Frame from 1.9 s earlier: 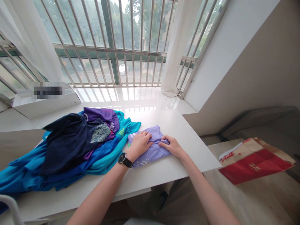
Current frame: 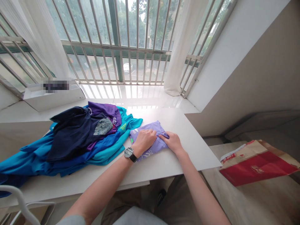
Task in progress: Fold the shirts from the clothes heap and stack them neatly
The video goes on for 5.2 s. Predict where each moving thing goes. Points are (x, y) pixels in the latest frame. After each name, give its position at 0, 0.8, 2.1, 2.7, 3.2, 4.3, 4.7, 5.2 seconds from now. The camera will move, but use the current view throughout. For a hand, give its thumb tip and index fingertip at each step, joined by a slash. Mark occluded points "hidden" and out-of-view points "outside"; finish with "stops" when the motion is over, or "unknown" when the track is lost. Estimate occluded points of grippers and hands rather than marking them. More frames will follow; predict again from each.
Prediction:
lavender T-shirt: (150, 140) (152, 137) (150, 135) (153, 149) (160, 169) (165, 139) (166, 135) (166, 134)
left hand: (156, 136)/(153, 137) (143, 137)/(134, 142) (151, 143)/(153, 134) (159, 182)/(163, 149) (160, 181)/(165, 176) (163, 142)/(156, 130) (164, 135)/(158, 124) (154, 148)/(152, 133)
right hand: (159, 135)/(164, 140) (167, 132)/(166, 131) (163, 135)/(160, 133) (163, 152)/(161, 154) (192, 167)/(184, 165) (167, 135)/(173, 128) (167, 129)/(174, 123) (155, 144)/(166, 134)

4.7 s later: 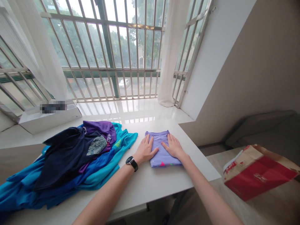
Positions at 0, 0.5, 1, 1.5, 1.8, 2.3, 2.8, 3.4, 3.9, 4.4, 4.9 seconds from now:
lavender T-shirt: (161, 149) (162, 148) (167, 131) (166, 130) (168, 129) stops
turquoise T-shirt with white calligraphy: (114, 157) (114, 157) (114, 157) (114, 157) (114, 157) (114, 157) (125, 143) (131, 146) (139, 140) (148, 139) (145, 144)
left hand: (159, 148)/(153, 137) (149, 164)/(147, 147) (149, 164)/(147, 148) unknown
right hand: (162, 142)/(169, 134) (151, 159)/(162, 147) (162, 137)/(169, 128) (163, 140)/(174, 132) (165, 138)/(176, 130) (170, 134)/(177, 128) (142, 146)/(142, 137) (143, 135)/(145, 138) (177, 123)/(173, 125) (189, 121)/(183, 120) (173, 121)/(169, 125)

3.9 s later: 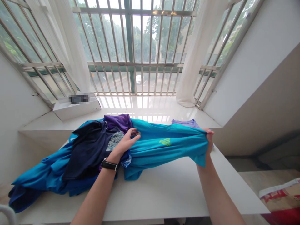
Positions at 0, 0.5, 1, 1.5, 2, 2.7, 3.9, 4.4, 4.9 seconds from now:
turquoise T-shirt with white calligraphy: (162, 145) (170, 145) (167, 150) (158, 156) (151, 163) (158, 166) (154, 159) (153, 157) (151, 206)
left hand: (141, 135)/(138, 130) (142, 139)/(141, 134) (155, 147)/(156, 144) (158, 144)/(159, 147) (149, 136)/(153, 141) (163, 157)/(162, 162) (147, 135)/(156, 136) (137, 138)/(140, 133) (77, 158)/(93, 136)
right hand: (210, 131)/(204, 132) (226, 130)/(217, 127) (204, 128)/(197, 131) (171, 134)/(168, 127) (160, 149)/(156, 146) unknown

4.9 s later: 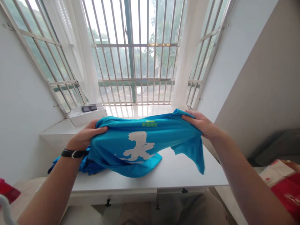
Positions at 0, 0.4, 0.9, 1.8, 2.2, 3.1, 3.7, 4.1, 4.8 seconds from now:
turquoise T-shirt with white calligraphy: (143, 142) (147, 141) (150, 155) stops
left hand: (111, 127)/(114, 122) (130, 113)/(129, 107) (150, 145)/(150, 139) (151, 145)/(151, 138) (151, 145)/(151, 139) (150, 145)/(151, 139) (150, 144)/(151, 139) (150, 144)/(151, 139) (148, 140)/(150, 136)
right hand: (181, 115)/(175, 115) (167, 101)/(168, 98) (157, 143)/(159, 138) (161, 142)/(160, 141) (161, 142)/(160, 140) (162, 141)/(161, 142) stops

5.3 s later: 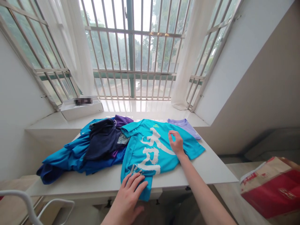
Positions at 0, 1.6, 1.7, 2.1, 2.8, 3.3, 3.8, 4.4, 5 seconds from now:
turquoise T-shirt with white calligraphy: (151, 151) (153, 164) (154, 163) (155, 169) (155, 171) (156, 165) (152, 171) (154, 168) (155, 167)
left hand: (142, 206)/(150, 186) (122, 162)/(118, 161) (122, 164)/(117, 162) (99, 198)/(93, 192) (161, 157)/(159, 152) (162, 147)/(160, 137) (160, 152)/(158, 142) (172, 142)/(168, 138) (180, 143)/(179, 136)
right hand: (170, 134)/(168, 134) outside outside unknown

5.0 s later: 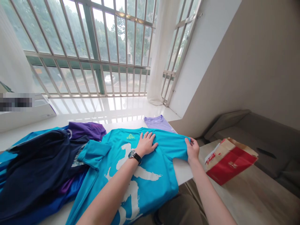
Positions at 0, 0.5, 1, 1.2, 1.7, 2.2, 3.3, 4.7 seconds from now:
turquoise T-shirt with white calligraphy: (131, 178) (128, 182) (128, 182) (128, 182) (128, 182) (128, 169) (128, 183) (128, 184)
left hand: (158, 143)/(156, 135) (150, 128)/(151, 134) (145, 136)/(150, 132) (142, 134)/(147, 133) (155, 139)/(155, 133) (150, 136)/(152, 132) (153, 137)/(156, 135) (150, 135)/(151, 128)
right hand: (186, 137)/(188, 138) (156, 129)/(158, 124) (162, 148)/(163, 146) (160, 164)/(162, 161) (163, 163)/(161, 162) (163, 158)/(163, 163) (161, 161)/(161, 161) (173, 214)/(164, 200)

